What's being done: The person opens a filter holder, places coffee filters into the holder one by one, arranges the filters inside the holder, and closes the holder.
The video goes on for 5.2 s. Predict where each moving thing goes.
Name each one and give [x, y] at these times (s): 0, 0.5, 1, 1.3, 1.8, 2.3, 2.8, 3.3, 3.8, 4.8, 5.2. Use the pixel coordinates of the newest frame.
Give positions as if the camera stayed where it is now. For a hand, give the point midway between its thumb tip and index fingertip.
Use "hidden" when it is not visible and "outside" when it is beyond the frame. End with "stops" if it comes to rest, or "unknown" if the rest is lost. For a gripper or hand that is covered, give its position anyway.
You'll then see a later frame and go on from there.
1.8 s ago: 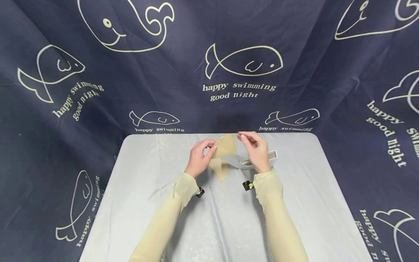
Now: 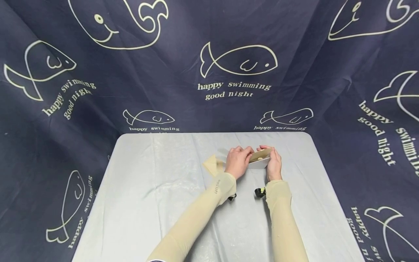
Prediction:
brown paper coffee filter: [213, 166] [213, 166] [213, 166] [213, 166] [213, 166] [213, 166] [213, 167] [210, 166] [204, 154] [212, 152] [215, 154]
left hand: [257, 154] [256, 158] [256, 162] [256, 162] [214, 165] [209, 164] [209, 166] [206, 162] [198, 153] [205, 150] [210, 152]
right hand: [271, 147] [271, 146] [270, 147] [271, 147] [270, 148] [271, 149] [270, 148] [271, 149] [270, 149] [245, 136] [228, 144]

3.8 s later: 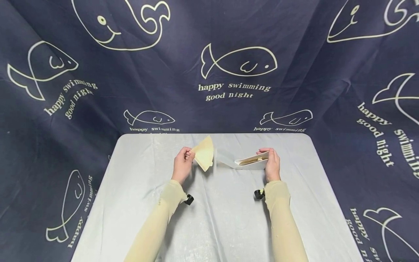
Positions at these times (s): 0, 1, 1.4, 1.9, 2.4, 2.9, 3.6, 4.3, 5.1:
brown paper coffee filter: [204, 154] [212, 152] [215, 154] [216, 150] [217, 153] [218, 148] stops
left hand: [198, 153] [205, 150] [210, 153] [213, 157] [214, 156] [213, 156] [212, 155] [212, 154] [218, 157]
right hand: [270, 149] [245, 137] [228, 144] [231, 141] [226, 143] [230, 141] stops

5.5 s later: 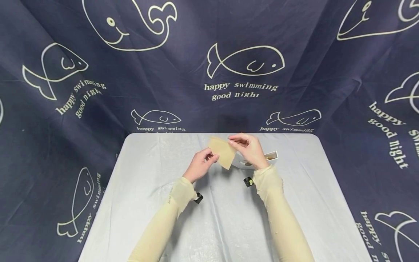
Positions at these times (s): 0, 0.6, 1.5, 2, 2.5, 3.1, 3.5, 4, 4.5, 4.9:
brown paper coffee filter: [223, 152] [225, 146] [225, 149] [228, 145] [228, 147] [230, 147] [236, 145] [257, 150] [264, 154] [263, 156]
white filter holder with translucent lid: [253, 162] [253, 162] [253, 162] [253, 162] [253, 162] [253, 162] [253, 162] [262, 159] [266, 160] [266, 160]
left hand: [221, 159] [223, 156] [221, 157] [220, 155] [219, 155] [224, 146] [231, 146] [252, 150] [259, 152] [259, 156]
right hand: [233, 140] [237, 139] [235, 142] [240, 139] [241, 139] [248, 139] [284, 139] [279, 147] [278, 148] [275, 149]

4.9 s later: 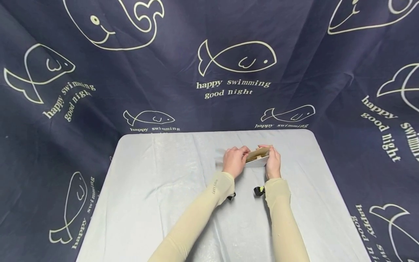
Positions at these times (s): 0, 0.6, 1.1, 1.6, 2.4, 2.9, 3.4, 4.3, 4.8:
white filter holder with translucent lid: [255, 160] [256, 160] [255, 159] [249, 159] [245, 161] [239, 160] [232, 162] [223, 163] [213, 164]
left hand: [254, 154] [252, 159] [250, 159] [225, 149] [232, 157] [234, 157] [235, 157] [224, 161] [213, 163]
right hand: [270, 146] [270, 145] [270, 145] [270, 146] [263, 146] [257, 147] [252, 147] [243, 149] [232, 150]

